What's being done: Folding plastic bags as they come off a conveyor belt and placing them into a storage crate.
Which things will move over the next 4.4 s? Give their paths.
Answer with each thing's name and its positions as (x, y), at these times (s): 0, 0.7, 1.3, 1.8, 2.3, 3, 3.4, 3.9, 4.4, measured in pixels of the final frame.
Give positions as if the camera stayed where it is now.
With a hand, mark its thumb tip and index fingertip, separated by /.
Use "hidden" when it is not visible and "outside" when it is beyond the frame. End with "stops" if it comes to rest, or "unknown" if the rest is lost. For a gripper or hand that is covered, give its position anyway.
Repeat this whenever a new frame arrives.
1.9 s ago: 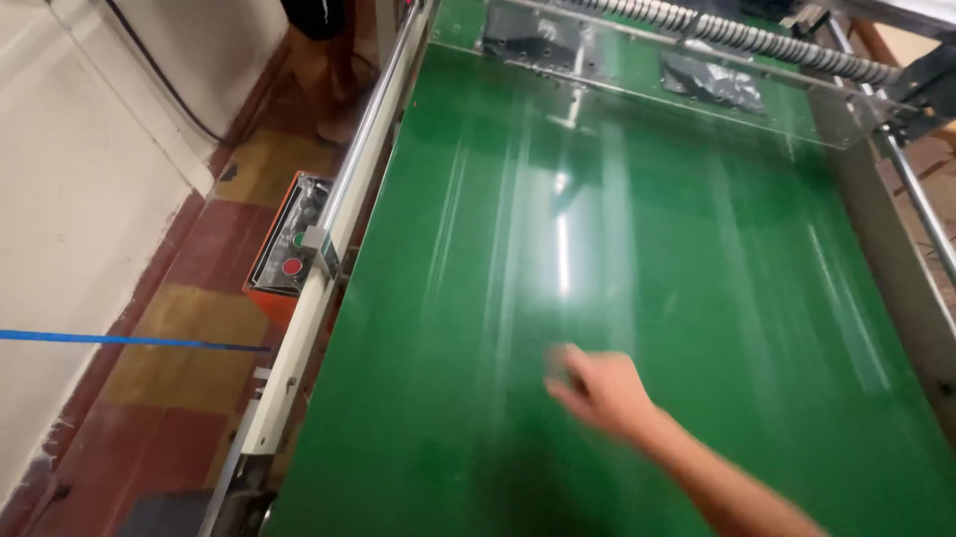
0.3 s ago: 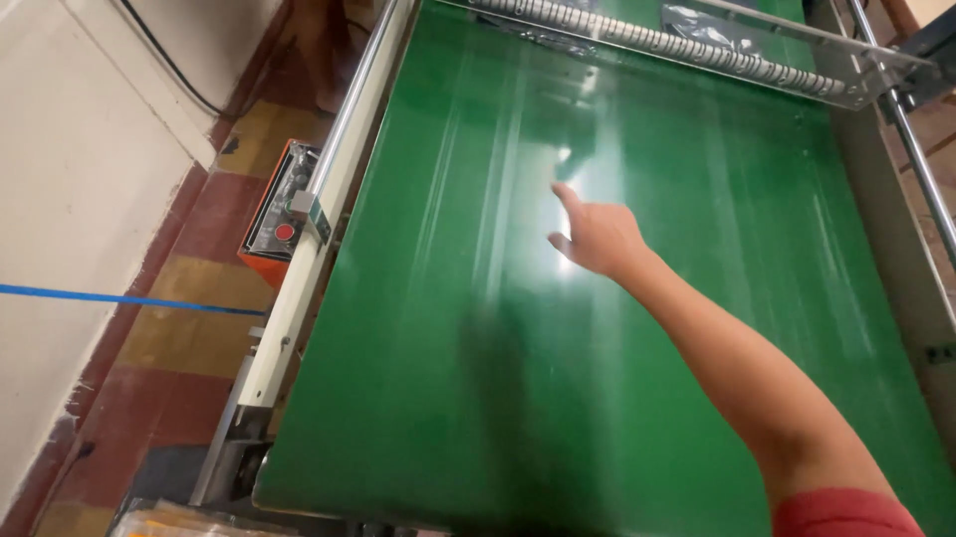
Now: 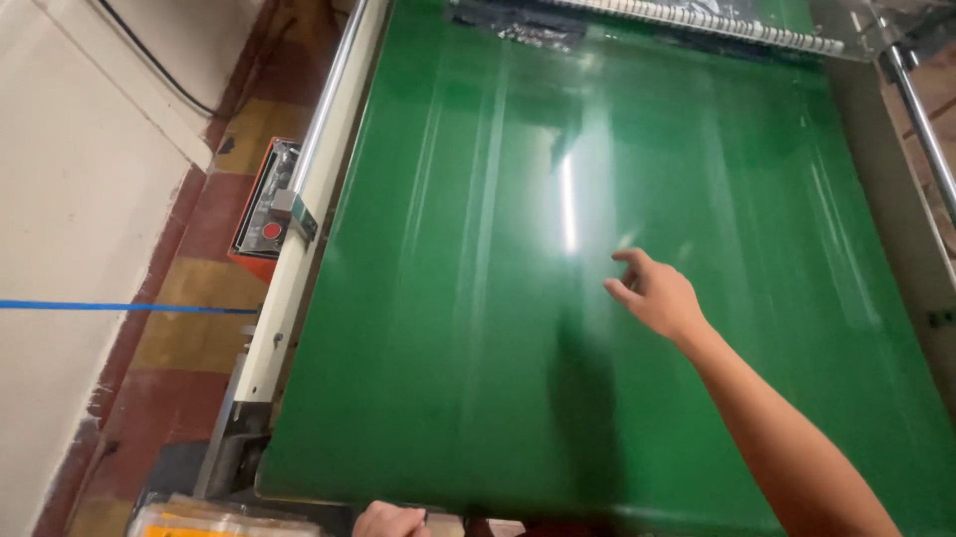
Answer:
stack of black plastic bags: (518, 21) (518, 21) (485, 327) (481, 332) (488, 336) stops
right hand: (610, 284)/(617, 261) (627, 431)/(622, 403) (608, 456)/(603, 434) (595, 451)/(589, 440) (586, 450)/(576, 441) (573, 467)/(575, 452) (572, 470)/(575, 452) (568, 472)/(574, 454) (565, 475)/(577, 453)

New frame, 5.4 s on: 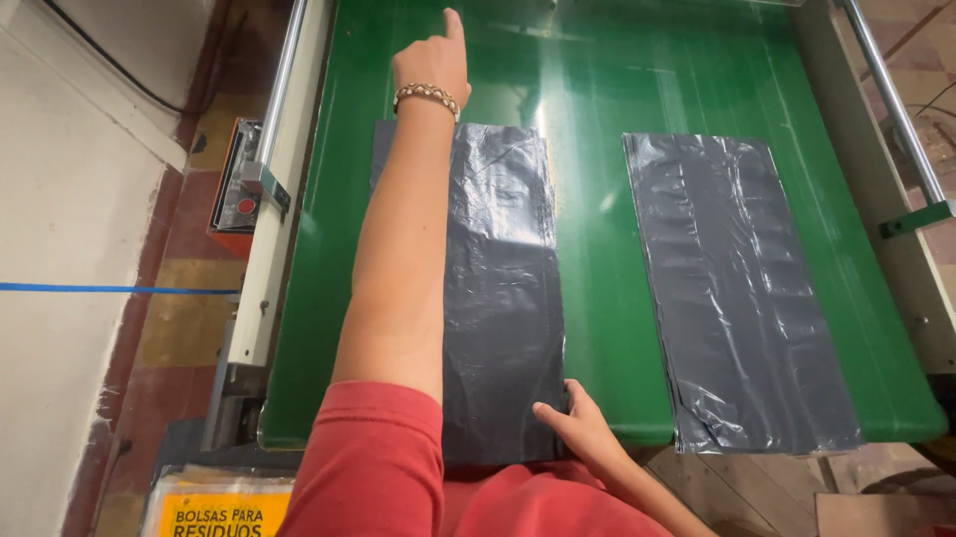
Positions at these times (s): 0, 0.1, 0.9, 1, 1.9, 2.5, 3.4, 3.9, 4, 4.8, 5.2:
left hand: (462, 84)/(445, 11) (461, 87)/(446, 17) (458, 107)/(445, 40) (459, 109)/(445, 40) (461, 112)/(448, 45) (462, 120)/(449, 55) (470, 126)/(458, 65) (473, 127)/(463, 68) (474, 126)/(464, 68) (482, 127)/(473, 71) (481, 132)/(470, 80)
right hand: (537, 405)/(546, 386) (538, 403)/(559, 378) (540, 402)/(570, 379) (540, 402)/(568, 379) (538, 401)/(569, 378) (539, 402)/(569, 378) (538, 401)/(565, 377) (537, 402)/(564, 378) (537, 402)/(560, 379) stops

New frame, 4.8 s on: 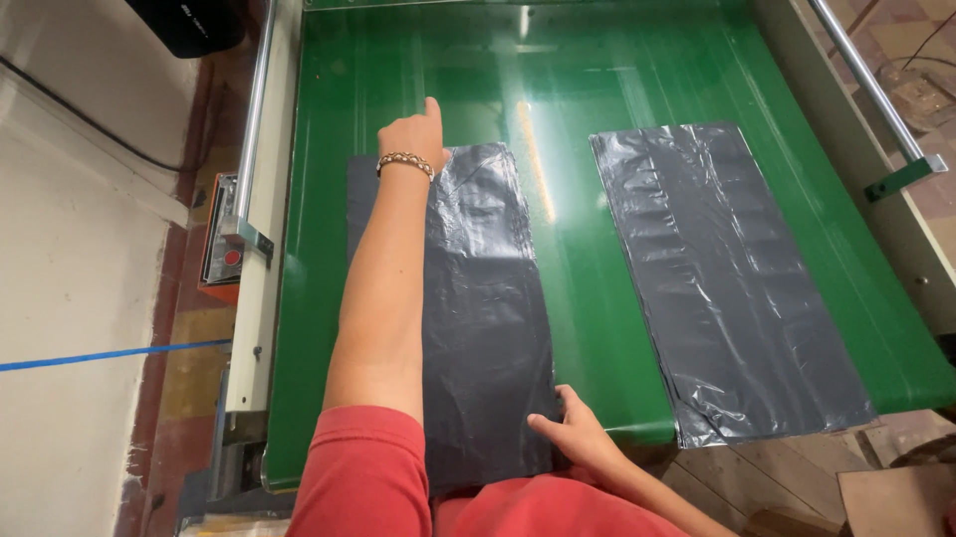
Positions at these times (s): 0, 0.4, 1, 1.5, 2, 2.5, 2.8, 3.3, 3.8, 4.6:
left hand: (444, 153)/(428, 101) (444, 157)/(427, 110) (437, 163)/(420, 115) (437, 167)/(419, 121) (441, 180)/(422, 135) (438, 181)/(419, 137) (440, 180)/(427, 139) (447, 186)/(430, 149) (419, 113)/(406, 48) (403, 81)/(399, 21)

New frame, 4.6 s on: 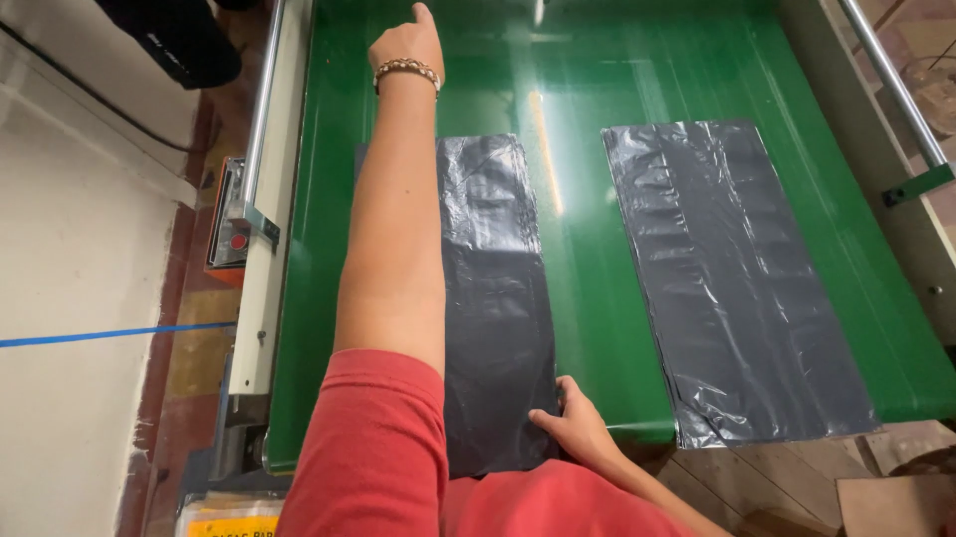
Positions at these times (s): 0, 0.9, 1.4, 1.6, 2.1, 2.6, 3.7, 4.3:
stack of black plastic bags: (456, 295) (456, 295) (456, 295) (456, 295) (465, 301) (464, 282) (440, 184) (442, 174)
left hand: (415, 66)/(413, 4) (435, 81)/(440, 82) (469, 109)/(463, 56) (471, 113)/(464, 56) (491, 222)/(484, 174) (455, 384)/(451, 349) (375, 258)/(364, 260) (496, 271)/(482, 227)
right hand: (532, 412)/(545, 391) (536, 410)/(549, 387) (536, 410)/(548, 389) (536, 410)/(549, 390) (533, 420)/(550, 393) (525, 416)/(513, 409) (490, 175)/(512, 137) (491, 172)/(507, 159)

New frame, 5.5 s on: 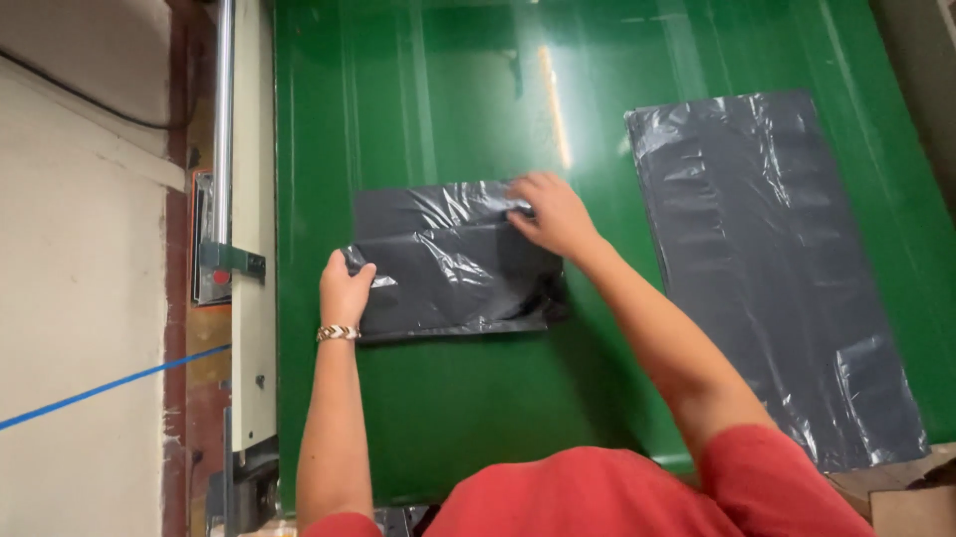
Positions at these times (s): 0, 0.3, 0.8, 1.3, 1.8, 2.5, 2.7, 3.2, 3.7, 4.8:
stack of black plastic bags: (459, 263) (455, 263) (455, 268) (454, 270) (448, 261) (453, 276) (453, 282) (461, 294) (463, 293) (493, 281)
left hand: (373, 267)/(359, 264) (367, 265)/(342, 254) (373, 275)/(338, 237) (449, 308)/(427, 253) (432, 312)/(421, 292) (408, 356)/(399, 359) (422, 373)/(398, 355) (444, 234)/(434, 245) (442, 256)/(437, 246) (443, 259)/(441, 248)
right hand: (511, 216)/(510, 197) (497, 196)/(502, 197) (492, 228)/(490, 223) (492, 335)/(474, 273) (522, 300)/(517, 272) (478, 274)/(465, 239) (500, 269)/(485, 223) (462, 179)/(493, 219) (491, 237)/(497, 216) (474, 214)/(478, 202)

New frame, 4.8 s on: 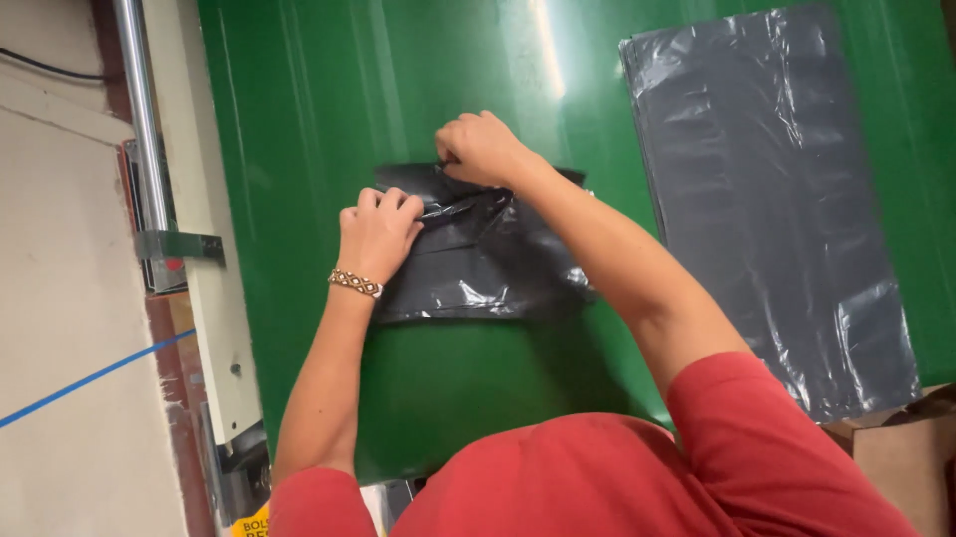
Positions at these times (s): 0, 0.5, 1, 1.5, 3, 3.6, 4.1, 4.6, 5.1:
stack of black plastic bags: (475, 245) (483, 240) (473, 243) (501, 249) (531, 306) (548, 259) (501, 286) (521, 296) (521, 296)
stack of black plastic bags: (763, 209) (763, 209) (763, 209) (763, 209) (763, 209) (763, 209) (723, 215) (741, 227) (739, 180)
left hand: (417, 228)/(413, 217) (404, 181)/(405, 175) (432, 343)/(427, 280) (481, 350)/(465, 341) (509, 305)/(487, 299) (474, 246)/(496, 267) (453, 282)/(442, 280) (702, 426)/(766, 399) (719, 233)/(711, 238)
right hand: (448, 172)/(451, 158) (506, 167)/(490, 142) (501, 275)/(494, 227) (472, 347)/(452, 278) (531, 381)/(496, 352) (578, 293)/(558, 288) (858, 343)/(910, 340) (890, 347)/(910, 338) outside/(903, 185)

